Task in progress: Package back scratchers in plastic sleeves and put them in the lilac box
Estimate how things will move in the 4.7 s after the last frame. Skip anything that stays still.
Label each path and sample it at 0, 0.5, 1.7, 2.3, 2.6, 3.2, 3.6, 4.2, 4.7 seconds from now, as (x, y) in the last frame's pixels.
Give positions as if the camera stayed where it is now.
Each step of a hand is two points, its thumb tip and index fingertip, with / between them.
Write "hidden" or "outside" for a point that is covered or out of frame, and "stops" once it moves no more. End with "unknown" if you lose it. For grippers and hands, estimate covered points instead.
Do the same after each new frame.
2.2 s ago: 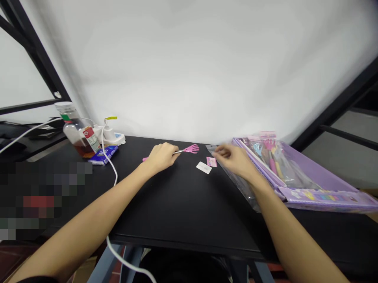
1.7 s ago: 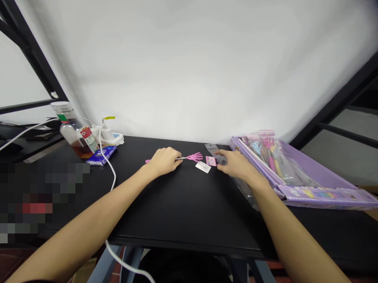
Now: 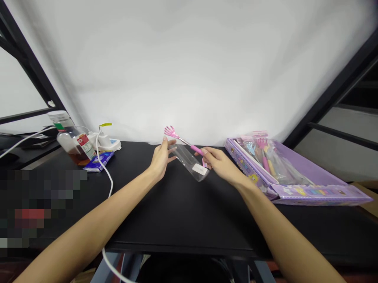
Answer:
pink back scratcher: (189, 145) (208, 167) (209, 158) (204, 151) (187, 152) (178, 151) (175, 141) (175, 144) (184, 169)
clear plastic sleeve: (184, 156) (174, 152) (164, 146) (167, 147) (173, 147) (178, 150) (173, 139) (174, 143) (186, 168)
left hand: (171, 137)/(176, 141) (179, 148)/(169, 134) (172, 144)/(165, 137) (177, 144)/(171, 137) (182, 144)/(175, 137) (184, 147)/(182, 141) (195, 156)/(197, 149) (190, 151)/(191, 142) unknown
right hand: (199, 150)/(196, 158) (213, 165)/(217, 168) (215, 158)/(220, 163) (210, 153)/(214, 157) (200, 157)/(200, 155) (199, 174)/(207, 157) (195, 168)/(200, 161) (194, 164)/(196, 163) (198, 190)/(206, 186)

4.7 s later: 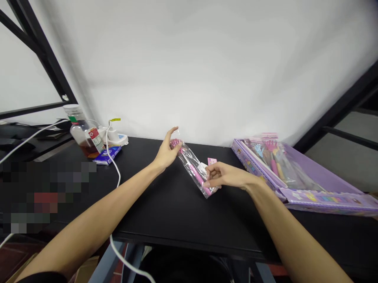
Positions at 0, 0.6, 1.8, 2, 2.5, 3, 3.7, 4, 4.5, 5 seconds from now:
pink back scratcher: (190, 167) (196, 207) (190, 207) stops
clear plastic sleeve: (192, 166) (200, 215) (192, 213) stops
pink label card: (212, 161) hidden (212, 163) (212, 162) (213, 162) (215, 164) (204, 151) (204, 152) (205, 153) (205, 155)
right hand: (204, 188)/(212, 184) (201, 165)/(210, 158) (212, 155)/(215, 154) (214, 164)/(217, 157) (211, 163)/(215, 155) (217, 167)/(217, 160) (215, 153)/(209, 151) (212, 152)/(209, 152) stops

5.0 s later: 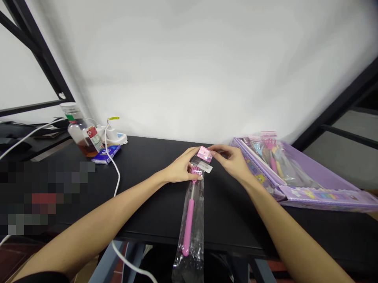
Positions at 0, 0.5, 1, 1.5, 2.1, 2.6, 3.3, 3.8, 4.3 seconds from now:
pink back scratcher: (191, 208) (190, 208) (191, 208) (191, 208) (190, 208) (190, 205) (189, 191) (194, 169) (253, 140)
clear plastic sleeve: (193, 213) (192, 213) (192, 213) (192, 214) (192, 214) (192, 210) (191, 199) (197, 170) (253, 140)
pink label card: (205, 154) (206, 151) (205, 154) (204, 153) (203, 156) (199, 158) (196, 148) (179, 130) (239, 100)
left hand: (204, 180)/(208, 147) (203, 180)/(206, 145) (204, 181)/(206, 144) (205, 181)/(206, 143) (205, 180)/(206, 143) (204, 177)/(203, 140) (201, 162)/(188, 139) (190, 141)/(180, 135) (220, 125)/(216, 126)
right hand: (211, 152)/(207, 150) (213, 150)/(210, 150) (212, 152)/(209, 151) (212, 150)/(208, 148) (207, 152)/(203, 151) (206, 152)/(204, 146) (202, 153)/(207, 148) (193, 170)/(193, 169) (250, 139)/(249, 133)

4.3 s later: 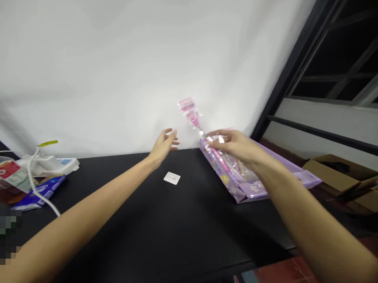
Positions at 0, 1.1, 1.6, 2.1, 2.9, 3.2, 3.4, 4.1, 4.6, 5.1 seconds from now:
pink back scratcher: (209, 143) (254, 156) (265, 157) hidden hidden (261, 164) (262, 165) (248, 161) stops
clear plastic sleeve: (209, 143) (255, 156) (266, 157) hidden hidden (261, 164) (262, 165) (248, 161) stops
pink label card: (187, 105) (248, 126) (261, 120) hidden hidden hidden hidden hidden hidden hidden
bunch of packaged back scratchers: (237, 167) (245, 160) (255, 158) (249, 159) (239, 161) (249, 161) (250, 161) (237, 161) stops
left hand: (178, 132)/(176, 133) (214, 160)/(222, 155) (226, 155)/(221, 160) (226, 158)/(222, 159) (223, 160)/(221, 163) (224, 160)/(222, 161) (223, 160)/(221, 158) (199, 156)/(197, 161) (158, 174)/(165, 169) (158, 177)/(164, 171)
right hand: (206, 144)/(205, 137) (239, 149)/(249, 134) (250, 141)/(251, 129) unknown

